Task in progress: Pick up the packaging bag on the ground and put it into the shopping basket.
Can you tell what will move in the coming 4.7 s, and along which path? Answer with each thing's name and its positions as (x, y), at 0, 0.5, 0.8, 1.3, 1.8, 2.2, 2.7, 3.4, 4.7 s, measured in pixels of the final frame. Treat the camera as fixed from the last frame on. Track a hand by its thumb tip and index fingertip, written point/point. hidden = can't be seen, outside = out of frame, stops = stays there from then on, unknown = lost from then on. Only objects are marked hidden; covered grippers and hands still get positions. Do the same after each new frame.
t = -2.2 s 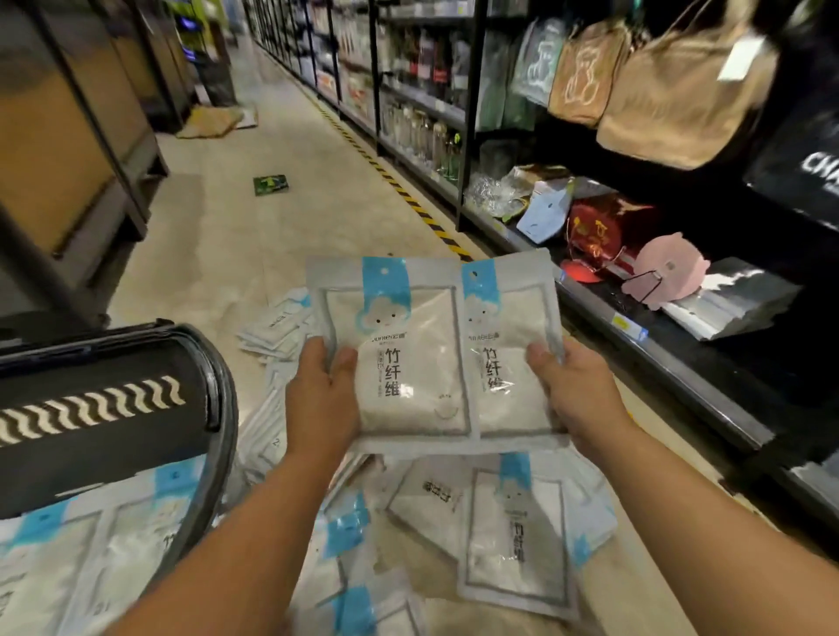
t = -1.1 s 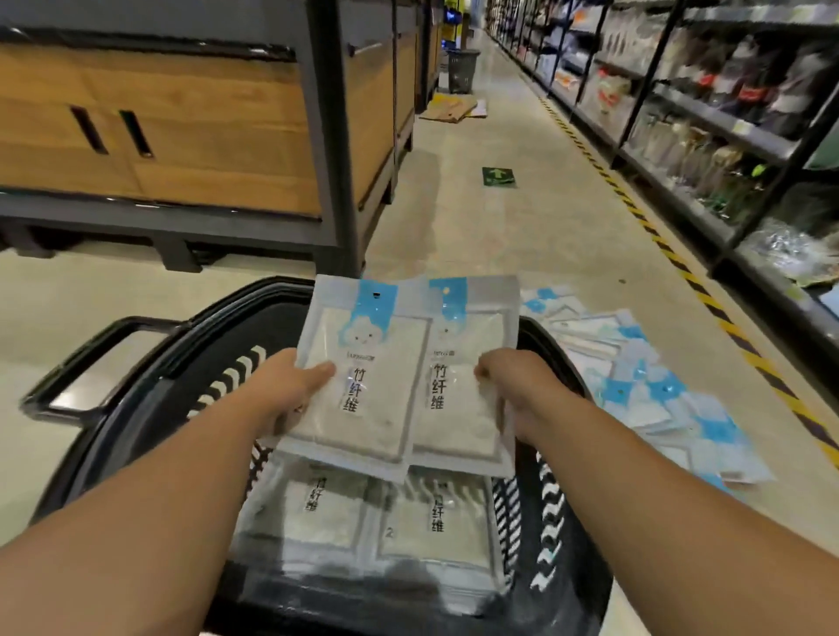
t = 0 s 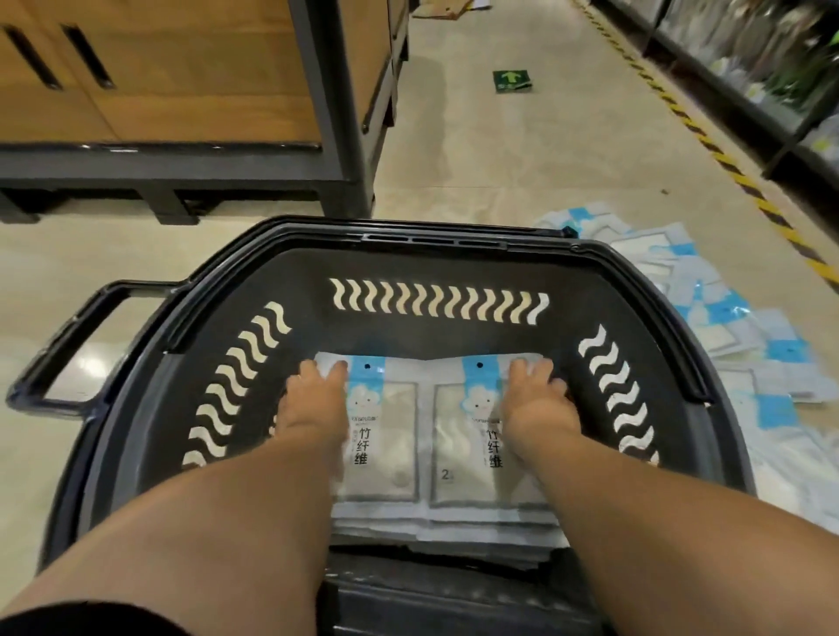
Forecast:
white and blue packaging bag: (488, 439) (482, 454) (513, 467) stops
white and blue packaging bag: (671, 617) (671, 617) (671, 617) (671, 617) (671, 617) (671, 617) (671, 617) outside outside
left hand: (339, 423)/(334, 362) (384, 480)/(389, 394) (362, 447)/(374, 379) (451, 324)/(439, 275) (791, 338)/(738, 265) outside (714, 585)/(689, 516) outside/(587, 573) outside/(654, 613)
right hand: (519, 413)/(525, 365) (472, 493)/(465, 402) (477, 479)/(466, 402) (573, 299)/(570, 253) outside outside outside outside outside

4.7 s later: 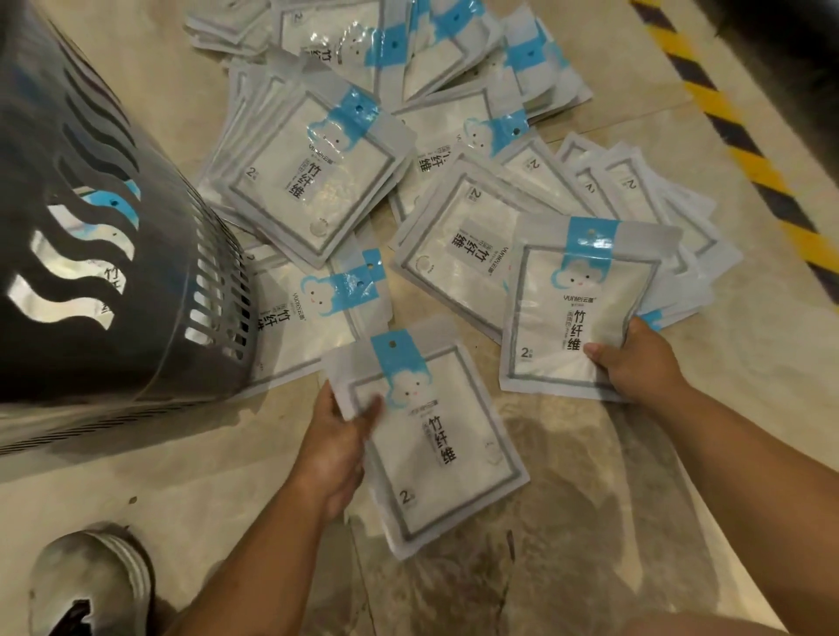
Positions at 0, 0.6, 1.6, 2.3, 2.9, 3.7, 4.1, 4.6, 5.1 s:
white and blue packaging bag: (427, 433) (490, 187) outside outside outside outside stops
white and blue packaging bag: (581, 308) (666, 78) outside (41, 249) (117, 279) (130, 279) stops
left hand: (375, 394)/(366, 379) (419, 116)/(430, 128) unknown
right hand: (586, 346)/(605, 333) (717, 112)/(710, 94) outside (51, 236)/(94, 243) (82, 329)/(87, 219) outside outside outside (584, 266)/(596, 217)

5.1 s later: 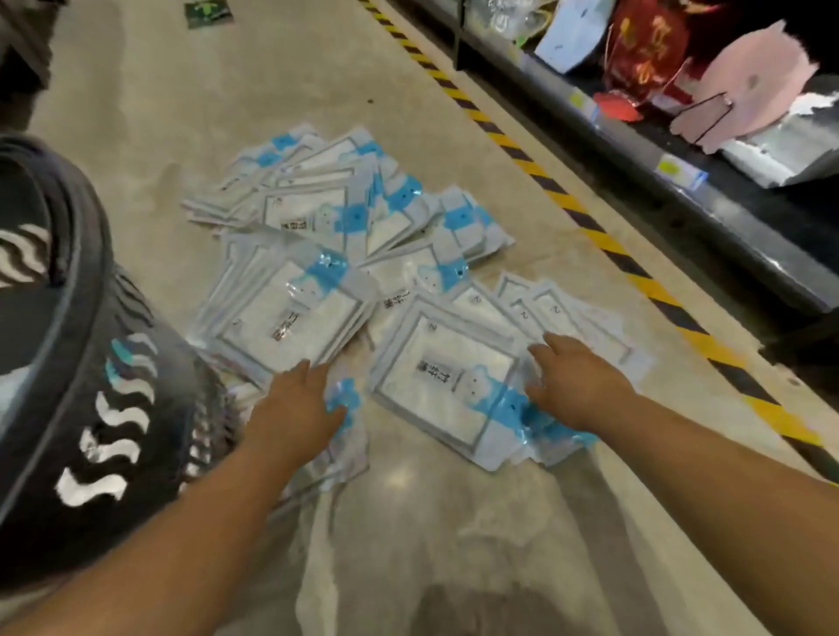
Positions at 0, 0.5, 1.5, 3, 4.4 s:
white and blue packaging bag: (315, 452) (287, 471) (354, 539) hidden outside
white and blue packaging bag: (452, 380) (440, 380) (482, 480) outside (27, 434)
left hand: (344, 405)/(321, 362) (356, 459)/(314, 423) (324, 512)/(313, 500) outside outside
right hand: (528, 385)/(532, 342) (446, 439)/(446, 380) (488, 511)/(536, 470) outside (89, 399)/(114, 313)

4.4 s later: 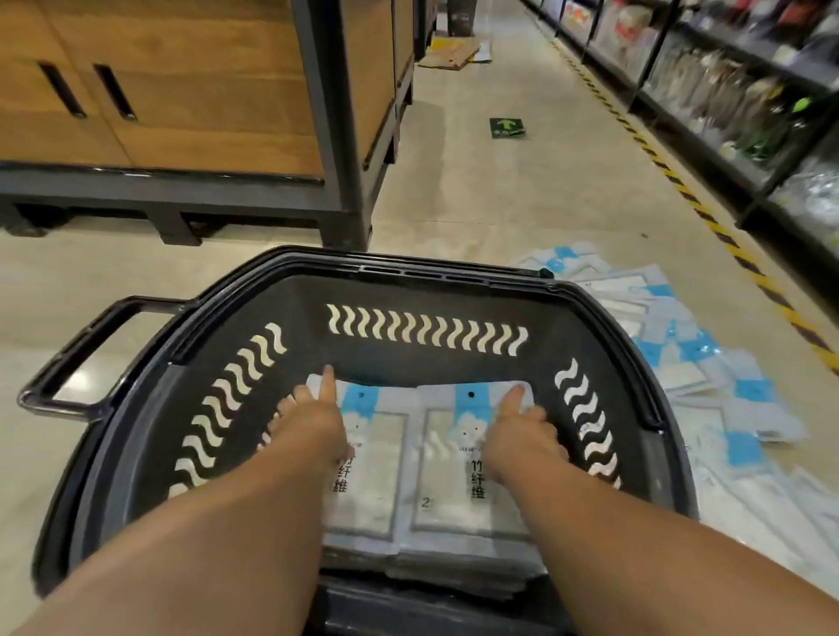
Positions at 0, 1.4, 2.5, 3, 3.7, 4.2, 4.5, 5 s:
white and blue packaging bag: (472, 466) (480, 486) stops
white and blue packaging bag: (726, 596) (726, 596) (726, 596) (595, 540) outside outside outside (742, 627)
white and blue packaging bag: (751, 552) (751, 552) (751, 552) (744, 555) outside outside outside outside
left hand: (352, 445)/(318, 369) (480, 292)/(456, 259) (743, 497)/(712, 443) (600, 572)/(581, 520) outside/(613, 597) outside/(590, 586) outside/(587, 604) (666, 566)/(660, 579)
right hand: (498, 452)/(520, 392) (599, 302)/(594, 259) outside (725, 626)/(725, 559) outside outside outside outside

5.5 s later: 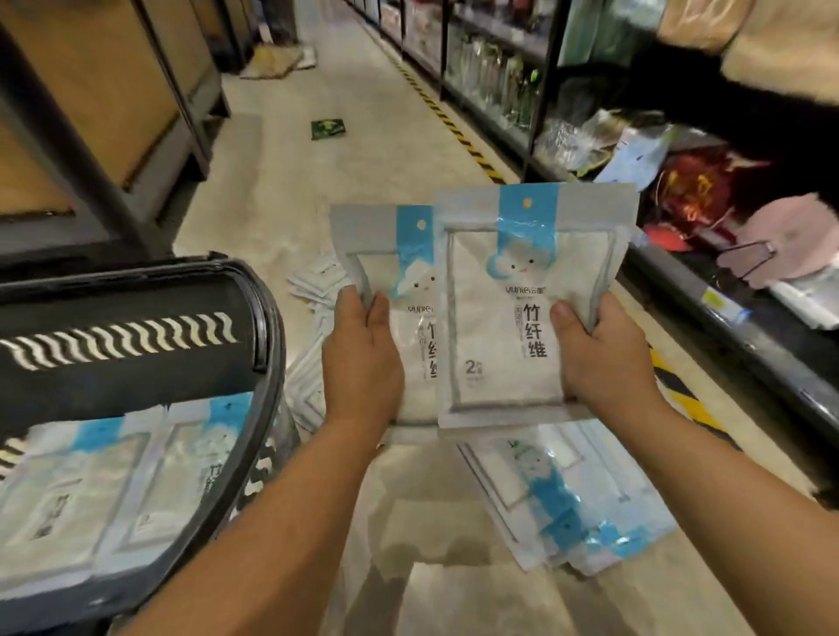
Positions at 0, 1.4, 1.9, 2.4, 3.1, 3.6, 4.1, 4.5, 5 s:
white and blue packaging bag: (400, 325) (111, 495) (123, 493) (130, 504) (132, 473) stops
white and blue packaging bag: (527, 308) (247, 447) (270, 458) (277, 467) (255, 387) stops
black plastic shopping basket: (125, 433) (125, 433) (125, 433) (125, 433) (125, 433) (98, 425) (101, 396) (67, 407) (40, 420)
left hand: (382, 302)/(383, 316) (30, 451)/(31, 447) (26, 468)/(4, 463) (117, 490)/(128, 436) outside outside outside outside outside
right hand: (559, 305)/(566, 308) (218, 437)/(235, 430) (234, 446)/(238, 397) (180, 503)/(188, 430) (216, 347)/(217, 266) (239, 292)/(225, 233) (213, 270)/(199, 214) (233, 274)/(216, 224) (190, 265)/(170, 212)

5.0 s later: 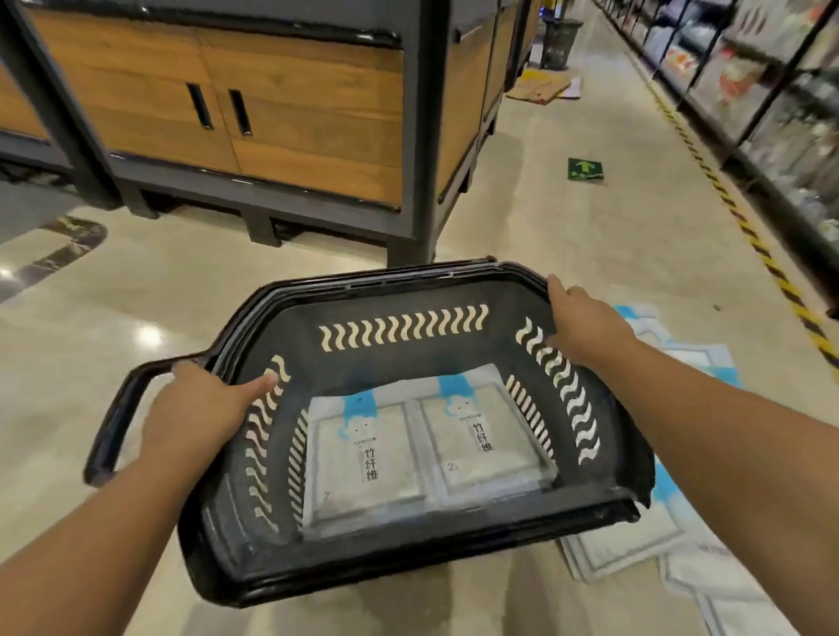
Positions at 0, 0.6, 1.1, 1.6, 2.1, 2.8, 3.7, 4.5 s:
black plastic shopping basket: (406, 426) (466, 412) (797, 548) stops
left hand: (278, 375)/(190, 378) (378, 344)/(286, 361) (523, 310)/(484, 261) outside outside outside (747, 606)/(739, 602) outside/(834, 469)
right hand: (550, 336)/(552, 282) (595, 320)/(599, 265) (707, 331)/(699, 304) outside outside outside outside outside

